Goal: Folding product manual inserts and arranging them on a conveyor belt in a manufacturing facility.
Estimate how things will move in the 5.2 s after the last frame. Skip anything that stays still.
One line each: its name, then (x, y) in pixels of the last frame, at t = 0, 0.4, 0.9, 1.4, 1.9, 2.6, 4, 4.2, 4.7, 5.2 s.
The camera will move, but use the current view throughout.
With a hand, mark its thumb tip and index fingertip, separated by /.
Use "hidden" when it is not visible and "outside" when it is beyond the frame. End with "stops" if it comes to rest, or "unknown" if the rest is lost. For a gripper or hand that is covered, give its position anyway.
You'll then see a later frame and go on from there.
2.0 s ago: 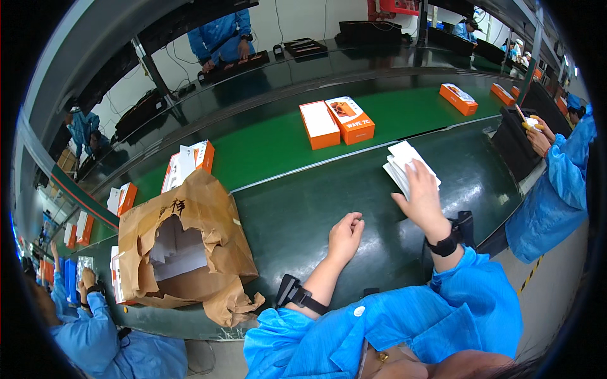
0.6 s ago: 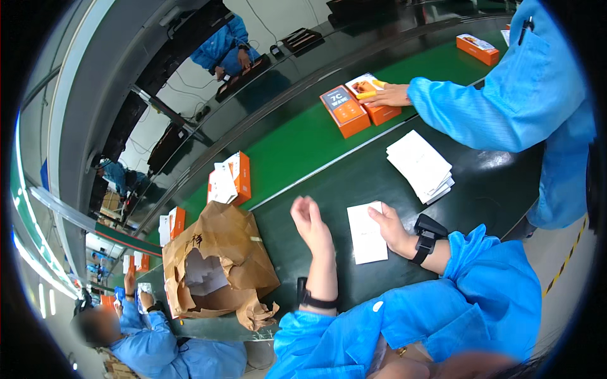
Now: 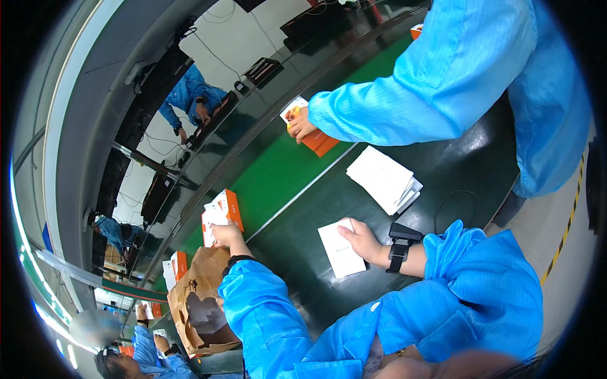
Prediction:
white manual booklet: (341, 248) (344, 247) (342, 259) (349, 245) (352, 238) (343, 225) (318, 247) hidden hidden hidden
white folding card sleeve: (216, 217) (294, 221) (339, 215) (377, 270) (335, 267) (338, 250) (321, 220) (323, 232) (329, 237) (343, 239)
left hand: (228, 220)/(210, 223) (305, 241)/(304, 237) (367, 268)/(363, 251) (358, 260)/(353, 243) (364, 268)/(357, 250) (319, 255)/(309, 243) (312, 264)/(304, 243) (320, 254)/(304, 245) (326, 254)/(310, 248) (337, 264)/(334, 251)
right hand: (337, 227)/(334, 227) (343, 224)/(338, 223) (338, 230)/(328, 228) (348, 216)/(343, 216) (354, 209)/(342, 207) (350, 210)/(343, 206) (334, 241)/(331, 222) (342, 219)/(340, 200) (330, 249)/(326, 226) (336, 252)/(331, 226)

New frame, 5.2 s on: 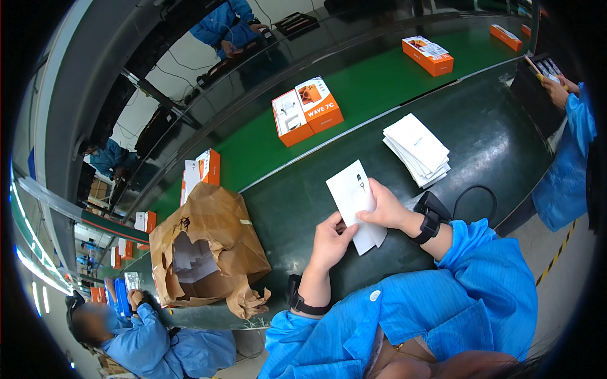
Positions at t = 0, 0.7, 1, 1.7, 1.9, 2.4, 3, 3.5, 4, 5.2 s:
white folding card sleeve: (356, 204) (356, 201) (363, 175) (336, 82) (337, 87) (348, 86) (348, 86) (348, 86) hidden hidden
white manual booklet: (417, 144) (417, 144) (417, 144) (417, 144) (417, 144) (417, 144) (387, 147) (355, 228) (343, 218) (356, 192)
white folding card sleeve: (193, 175) (193, 175) (193, 175) (193, 175) (193, 175) (193, 175) (193, 175) (193, 175) (245, 137) (352, 224)
left hand: (357, 225)/(355, 211) (346, 216)/(346, 207) (354, 202)/(352, 192) (386, 213)/(384, 201) (386, 213)/(385, 203) (374, 210)/(372, 202) (363, 207)/(370, 198) (338, 204)/(343, 210) (245, 151)/(235, 147) (328, 220)/(331, 201)
right hand: (358, 211)/(357, 183) (364, 197)/(353, 176) (383, 197)/(384, 181) (326, 106)/(326, 94) (318, 108)/(329, 98) (406, 160)/(392, 118) (405, 172)/(401, 153) (352, 204)/(351, 200) (351, 194)/(351, 192) (367, 177)/(365, 165)

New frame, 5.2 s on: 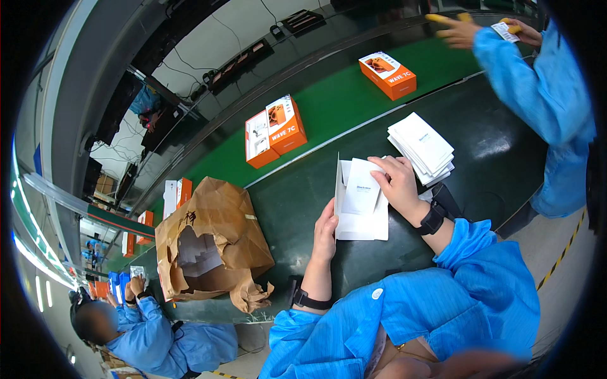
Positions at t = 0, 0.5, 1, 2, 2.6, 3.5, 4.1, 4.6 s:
white folding card sleeve: (358, 218) (347, 193) (360, 199) (343, 188) (293, 79) (338, 90) stops
white manual booklet: (421, 143) (421, 143) (421, 143) (421, 143) (421, 143) (421, 143) (406, 143) (318, 209)
left hand: (335, 214)/(338, 196) (328, 216)/(335, 196) (353, 215)/(346, 202) (328, 206)/(333, 200) (361, 206)/(367, 195) (356, 209)/(366, 204) (342, 213)/(351, 207) (320, 211)/(332, 204)
right hand: (374, 172)/(372, 160) (388, 164)/(385, 143) (358, 204)/(362, 174) (361, 230)/(354, 192) (288, 96)/(284, 94) (384, 185)/(384, 154) (420, 159)/(423, 150) (337, 236)/(329, 212)

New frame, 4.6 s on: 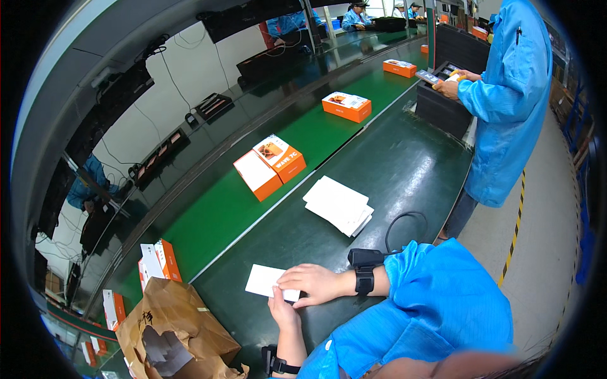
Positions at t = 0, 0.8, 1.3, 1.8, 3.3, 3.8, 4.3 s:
white manual booklet: (269, 282) (297, 282) (287, 279) (276, 265) (266, 266) hidden hidden
white folding card sleeve: (152, 263) (152, 263) (163, 246) (287, 284) (275, 274) (278, 276) (284, 275)
left hand: (271, 284)/(280, 276) (232, 262)/(224, 257) (170, 257)/(157, 255) (309, 298)/(300, 293) (275, 282)/(264, 274) (279, 284)/(265, 273) (284, 284)/(284, 280)
right hand: (297, 302)/(280, 282) (292, 260)/(290, 254) (285, 257)/(283, 251) (291, 254)/(283, 249) (292, 249)/(286, 236) (283, 277)/(280, 251) (291, 280)/(283, 255)

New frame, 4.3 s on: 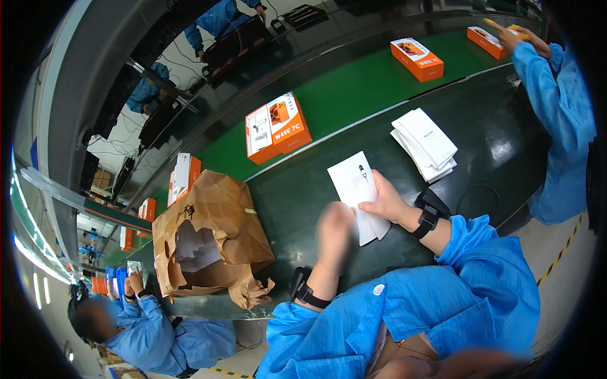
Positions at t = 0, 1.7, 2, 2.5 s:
white folding card sleeve: (358, 196) (286, 113) (293, 106) (296, 109)
left hand: (352, 206)/(353, 201) (373, 204)/(372, 199) stops
right hand: (361, 203)/(360, 173) (286, 135)/(293, 123) (285, 136)/(289, 114) (401, 165)/(407, 131)

